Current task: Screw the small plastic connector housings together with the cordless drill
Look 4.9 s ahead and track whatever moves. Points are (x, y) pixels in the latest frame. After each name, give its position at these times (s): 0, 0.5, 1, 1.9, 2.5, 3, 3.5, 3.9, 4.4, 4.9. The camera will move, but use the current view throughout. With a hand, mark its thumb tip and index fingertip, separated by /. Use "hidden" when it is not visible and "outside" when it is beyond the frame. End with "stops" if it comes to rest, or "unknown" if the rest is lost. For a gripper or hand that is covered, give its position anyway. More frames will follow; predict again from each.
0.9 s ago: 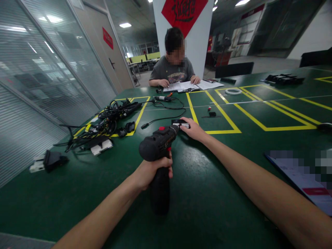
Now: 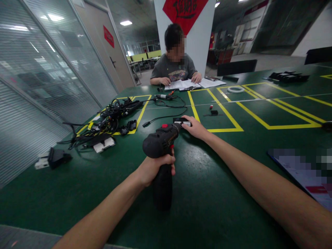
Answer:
black cordless drill: (161, 160) (163, 159) (168, 150) (163, 153) (163, 157) stops
left hand: (177, 159)/(174, 155) (179, 160)/(175, 157) (183, 152)/(179, 149) (178, 153)/(176, 148) (178, 157)/(177, 152) stops

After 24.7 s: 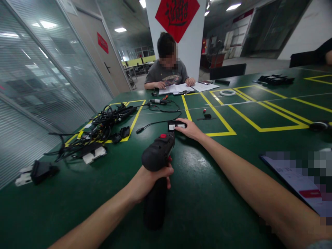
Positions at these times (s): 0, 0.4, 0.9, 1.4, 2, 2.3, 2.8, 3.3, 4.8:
black cordless drill: (156, 175) (169, 186) (174, 198) (175, 198) (175, 195) stops
black plastic housing: (176, 123) (175, 123) (176, 124) (176, 124) (180, 130) (178, 129) (175, 132) (173, 127) (44, 202)
left hand: (176, 169)/(173, 162) (188, 196)/(181, 184) (180, 217)/(183, 187) (175, 221)/(183, 186) (178, 137)/(181, 126) (175, 133)/(179, 126) (178, 133)/(175, 120) (173, 127)/(172, 127) (40, 187)/(36, 173)
right hand: (176, 128)/(175, 121) (179, 121)/(175, 121) (181, 119)/(177, 121) (181, 123)/(178, 121) (181, 123)/(177, 122) (181, 124)/(177, 123) (168, 109)/(170, 120) (177, 128)/(176, 126) (175, 119)/(173, 123)

